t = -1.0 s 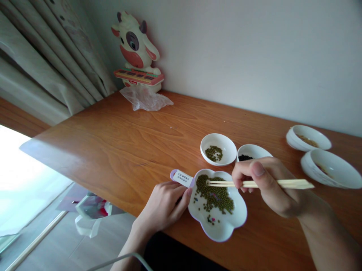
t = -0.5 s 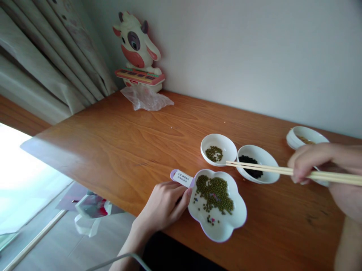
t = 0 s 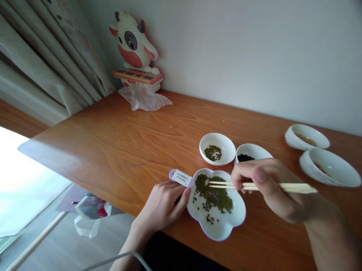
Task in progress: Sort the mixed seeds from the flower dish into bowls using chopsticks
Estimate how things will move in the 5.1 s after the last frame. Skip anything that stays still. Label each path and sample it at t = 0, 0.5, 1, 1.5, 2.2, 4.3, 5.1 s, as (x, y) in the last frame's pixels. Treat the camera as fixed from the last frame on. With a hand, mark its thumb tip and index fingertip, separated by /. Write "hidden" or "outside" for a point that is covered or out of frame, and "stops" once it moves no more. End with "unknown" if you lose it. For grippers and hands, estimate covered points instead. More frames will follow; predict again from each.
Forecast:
pair of wooden chopsticks: (262, 187) (260, 185) (258, 184) (258, 185) (257, 184) (294, 182) (277, 183)
right hand: (252, 175)/(245, 198) (252, 173)/(243, 196) (243, 171)/(242, 194) (249, 171)/(242, 195) (245, 171)/(240, 194) (348, 159)/(284, 186) (258, 169)/(255, 193)

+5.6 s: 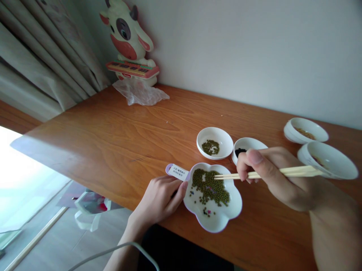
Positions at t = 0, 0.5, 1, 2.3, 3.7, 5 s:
pair of wooden chopsticks: (268, 174) (266, 177) (266, 171) (266, 170) (253, 174) (256, 175)
right hand: (247, 159)/(246, 183) (237, 166)/(242, 185) (241, 154)/(246, 182) (242, 156)/(247, 181) (235, 162)/(233, 179) (240, 162)/(234, 182)

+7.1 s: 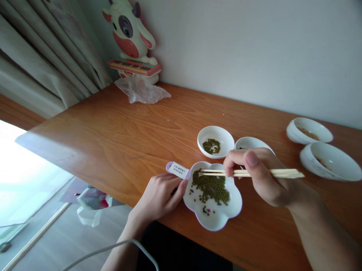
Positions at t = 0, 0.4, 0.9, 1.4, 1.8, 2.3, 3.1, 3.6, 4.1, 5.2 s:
pair of wooden chopsticks: (253, 173) (251, 173) (250, 174) (264, 174) (261, 173) (248, 173) stops
right hand: (241, 158)/(233, 181) (241, 159)/(232, 181) (238, 161)/(231, 182) (261, 156)/(241, 182) (261, 155)/(240, 182) (241, 159)/(231, 182) (236, 158)/(230, 180) (239, 159)/(230, 180) (239, 159)/(231, 180) (235, 156)/(231, 179)

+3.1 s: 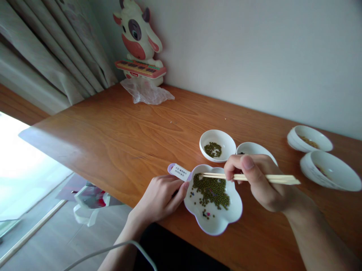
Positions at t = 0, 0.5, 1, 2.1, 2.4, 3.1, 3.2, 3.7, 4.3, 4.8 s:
pair of wooden chopsticks: (251, 178) (251, 178) (251, 178) (252, 177) (257, 179) (253, 177) (254, 177) (265, 180) (298, 153) (282, 181)
right hand: (240, 163)/(232, 184) (242, 164)/(232, 184) (242, 164)/(233, 184) (238, 161)/(232, 183) (244, 161)/(234, 185) (244, 163)/(234, 184) (243, 164)/(234, 184) (260, 163)/(240, 188) (350, 158)/(277, 166) (286, 163)/(256, 190)

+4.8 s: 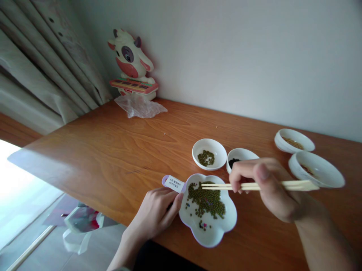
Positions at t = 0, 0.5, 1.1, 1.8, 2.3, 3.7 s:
pair of wooden chopsticks: (260, 186) (237, 188) (246, 193) (245, 195) (244, 191) (238, 187)
right hand: (259, 169)/(242, 196) (225, 175)/(223, 196) (228, 178)/(228, 203) (219, 181)/(226, 203) (221, 178)/(228, 201) (228, 173)/(225, 196)

